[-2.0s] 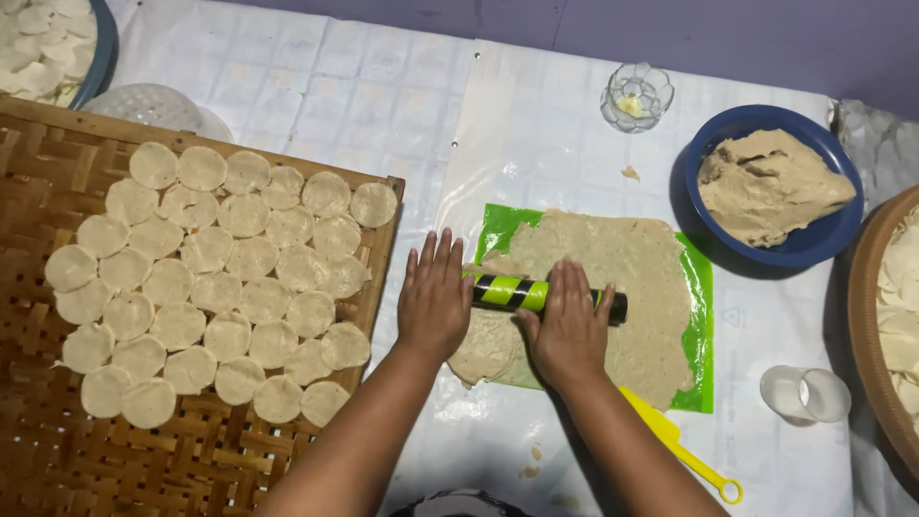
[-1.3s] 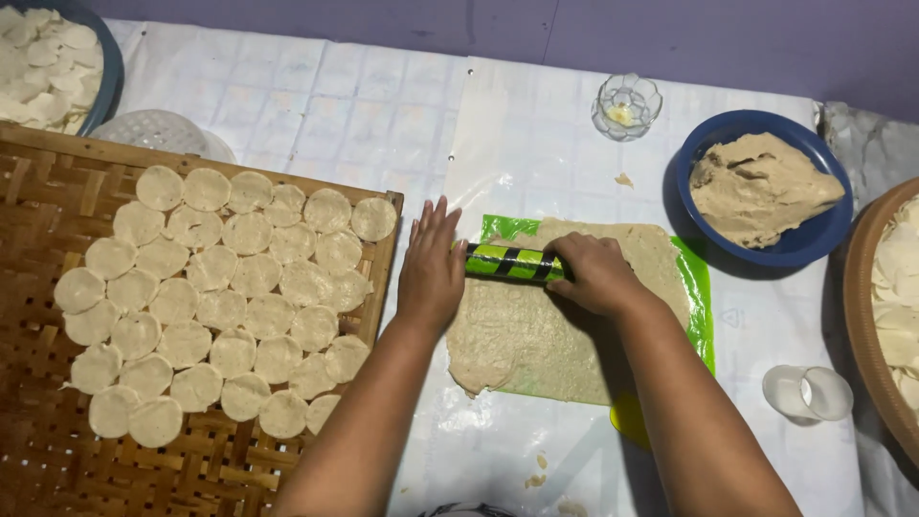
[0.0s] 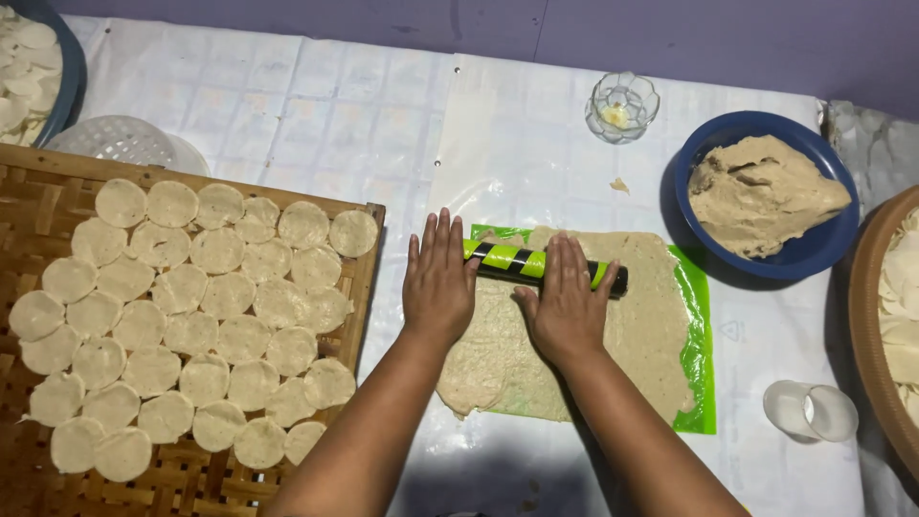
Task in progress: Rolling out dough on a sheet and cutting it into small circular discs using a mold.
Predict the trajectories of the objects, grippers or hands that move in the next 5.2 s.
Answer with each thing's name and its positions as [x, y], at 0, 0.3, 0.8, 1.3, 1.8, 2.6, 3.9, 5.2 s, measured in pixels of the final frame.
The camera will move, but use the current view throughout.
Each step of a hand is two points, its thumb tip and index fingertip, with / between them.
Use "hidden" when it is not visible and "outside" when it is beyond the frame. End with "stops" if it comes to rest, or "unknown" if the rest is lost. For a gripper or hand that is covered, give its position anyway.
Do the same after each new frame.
green and black striped rolling pin: [531, 266] [532, 232] [552, 229] [523, 278] [525, 229] [524, 291] [521, 372] [524, 497]
yellow plastic spatula: [633, 499] [633, 499] [633, 499] [633, 499] [633, 499] [633, 499] [633, 499] outside
left hand: [477, 261]/[457, 222] [482, 190]/[461, 162] [469, 179]/[457, 141] [474, 256]/[455, 219] [468, 130]/[444, 108] [471, 218]/[453, 171] [458, 334]/[457, 290] [498, 513]/[484, 458]
right hand: [516, 288]/[552, 244] [526, 207]/[555, 177] [556, 258]/[556, 214] [512, 270]/[531, 233] [575, 131]/[580, 132] [562, 227]/[578, 202] [550, 323]/[563, 287] [616, 448]/[625, 415]

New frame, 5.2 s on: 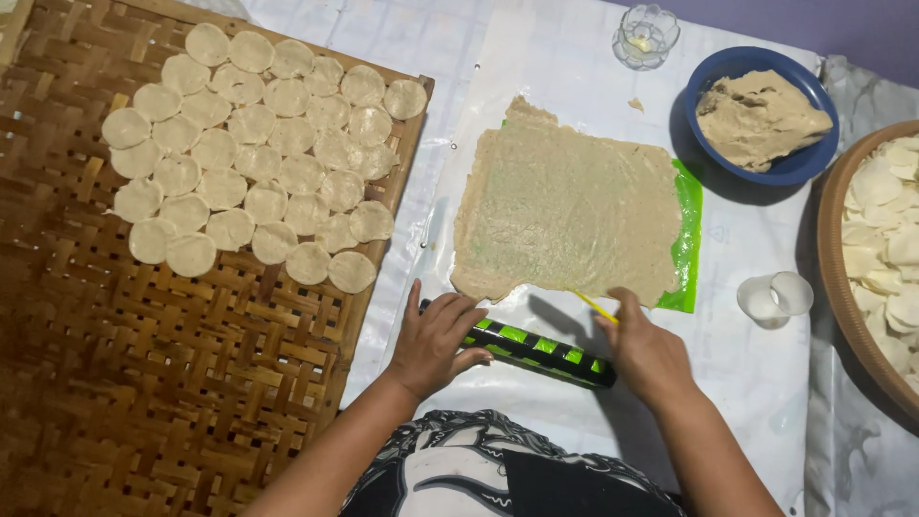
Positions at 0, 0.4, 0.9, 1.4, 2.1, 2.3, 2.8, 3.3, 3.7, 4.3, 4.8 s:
green and black striped rolling pin: [518, 345] [500, 339] [520, 345] [521, 345] [527, 339] [531, 337] [530, 339] [536, 339] stops
yellow plastic spatula: [609, 316] [491, 273] [579, 291] [505, 307] [698, 292] [733, 314] [721, 301] [666, 250] [575, 128] [581, 129] [570, 110]
left hand: [493, 358]/[487, 310] [490, 353]/[485, 307] [492, 353]/[487, 309] [494, 354]/[485, 311] [493, 345]/[495, 307] [497, 343]/[500, 304] [497, 343]/[500, 304] [490, 327]/[483, 295] stops
right hand: [601, 317]/[611, 297] [508, 285]/[512, 283] [601, 298]/[596, 300] [514, 307]/[522, 319] [703, 305]/[696, 311] [732, 335]/[731, 331] [705, 351]/[720, 308] [680, 288]/[676, 260] [593, 149]/[592, 147] [603, 148]/[600, 150] [580, 122]/[587, 130]

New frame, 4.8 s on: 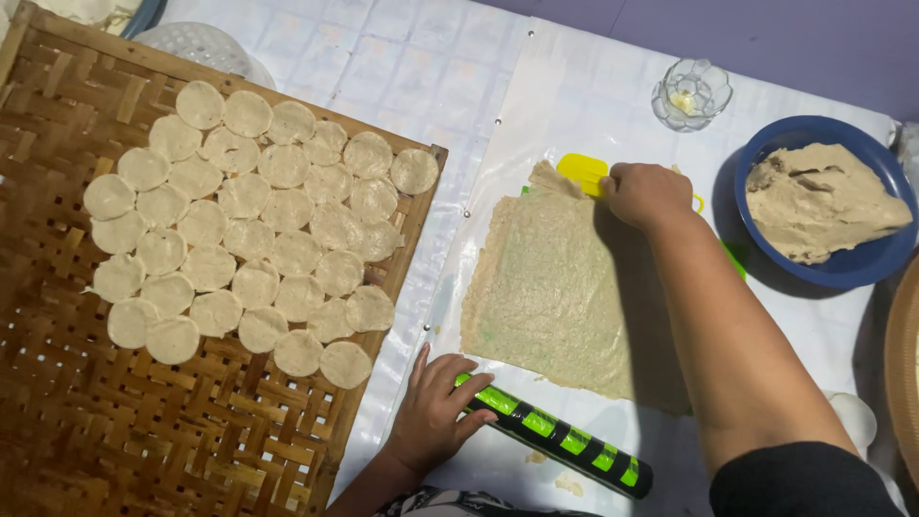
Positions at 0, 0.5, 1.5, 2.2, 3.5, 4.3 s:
green and black striped rolling pin: [553, 432] [552, 433] [552, 437] [531, 428] [525, 428] [546, 441]
yellow plastic spatula: [603, 178] [614, 152] [670, 286] [538, 226] [521, 351] [566, 172]
left hand: [498, 416]/[488, 379] [499, 416]/[489, 379] [500, 419]/[495, 379] [484, 405]/[486, 381] [488, 411]/[485, 384] [478, 408]/[483, 390]
right hand: [611, 181]/[617, 187] [588, 156]/[622, 193] [666, 312]/[674, 298] [532, 235]/[546, 238] [516, 356]/[525, 362] [580, 164]/[583, 174]

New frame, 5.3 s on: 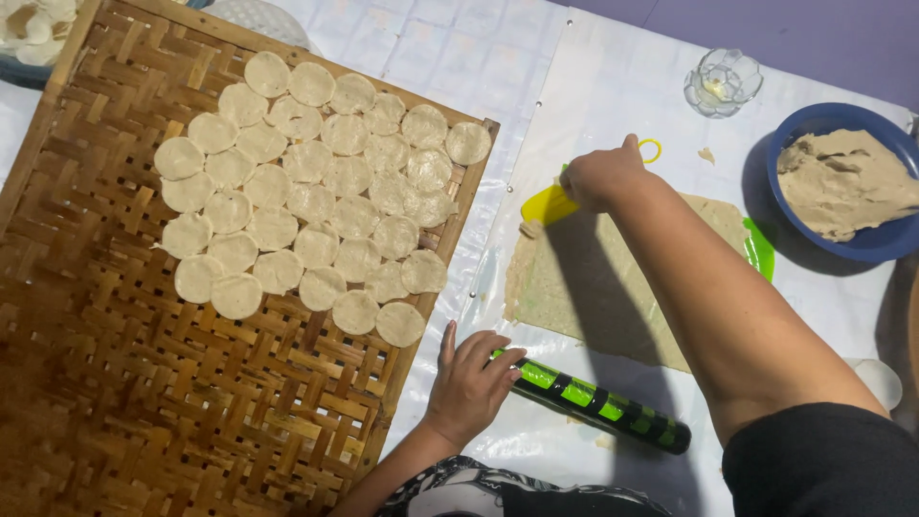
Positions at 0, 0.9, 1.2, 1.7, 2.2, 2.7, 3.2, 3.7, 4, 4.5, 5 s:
green and black striped rolling pin: [590, 401] [589, 401] [587, 399] [592, 390] [580, 381] [586, 371] [590, 369] [646, 359] [696, 334] [723, 285] [721, 297]
yellow plastic spatula: [567, 197] [573, 309] [747, 355] [862, 369] outside outside outside outside outside outside outside
blue bowl of dough: [847, 182] [847, 182] [847, 182] [847, 182] [847, 182] [845, 156] [916, 144] stops
clear plastic cup: [876, 383] [876, 383] [876, 383] [876, 383] [876, 383] [851, 350] [829, 322] [906, 332] outside outside outside
left hand: [519, 371]/[521, 353] [523, 372]/[510, 349] [520, 371]/[509, 340] [579, 380]/[583, 358] [583, 405]/[590, 347] [582, 392]/[586, 343] [574, 379]/[582, 341] [633, 374]/[636, 333] [682, 351]/[687, 309] [743, 273]/[727, 244] [725, 281]/[715, 251]
right hand: [578, 188]/[577, 197] [568, 299]/[567, 312] [695, 337]/[683, 346] [762, 349]/[761, 321] [809, 385]/[818, 367] [829, 217]/[801, 210] [826, 302]/[837, 259] outside outside [793, 270]/[789, 256] [765, 380]/[791, 376]

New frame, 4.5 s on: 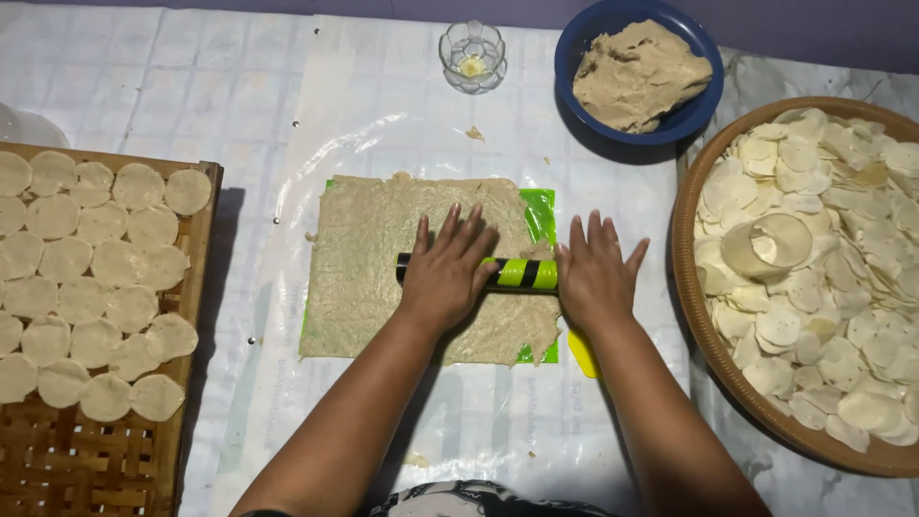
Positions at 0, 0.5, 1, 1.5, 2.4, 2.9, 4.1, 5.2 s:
green and black striped rolling pin: [503, 273] [505, 286] [504, 275] [494, 319] [495, 394] [507, 330] [511, 297] [510, 282]
yellow plastic spatula: [584, 359] [588, 365] [620, 377] [653, 389] stops
left hand: [498, 262]/[495, 230] [497, 270]/[495, 238] [485, 221]/[455, 172] [473, 299]/[474, 255] [455, 404]/[453, 363] [482, 298]/[472, 257] [461, 310]/[457, 267] [475, 309]/[470, 265]
right hand: [565, 242]/[577, 224] [565, 360]/[589, 351] [593, 210]/[602, 193] [552, 308]/[571, 269] [550, 426]/[548, 377] [553, 303]/[576, 273] [553, 331]/[572, 294] [565, 300]/[581, 261]

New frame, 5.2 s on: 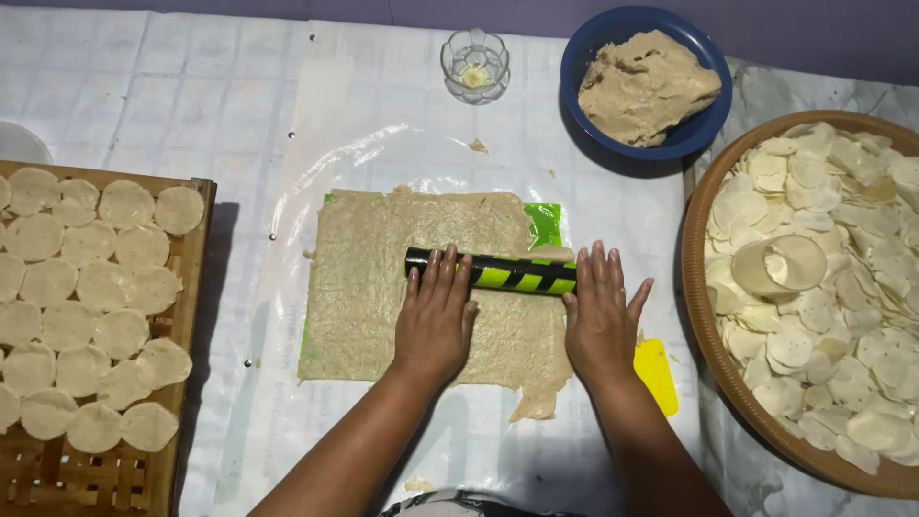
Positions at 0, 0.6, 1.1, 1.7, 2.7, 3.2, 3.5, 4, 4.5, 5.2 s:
green and black striped rolling pin: [510, 274] [528, 228] [526, 270] [530, 237] [506, 275] [512, 227] [510, 266] [514, 220] [468, 259] [449, 186]
left hand: [475, 302]/[469, 257] [486, 253]/[478, 213] [495, 264]/[486, 224] [491, 258]/[479, 213] [472, 290]/[466, 240] [481, 182]/[466, 144] [474, 267]/[467, 219] [486, 251]/[473, 204] [419, 280]/[414, 240] [408, 123]/[390, 96]
right hand: [567, 292]/[583, 251] [561, 250]/[568, 199] [556, 273]/[593, 237] [541, 275]/[582, 232] [540, 307]/[550, 260] [532, 190]/[559, 150] [525, 281]/[558, 234] [547, 253]/[559, 215] [506, 276]/[507, 231] [483, 124]/[509, 132]

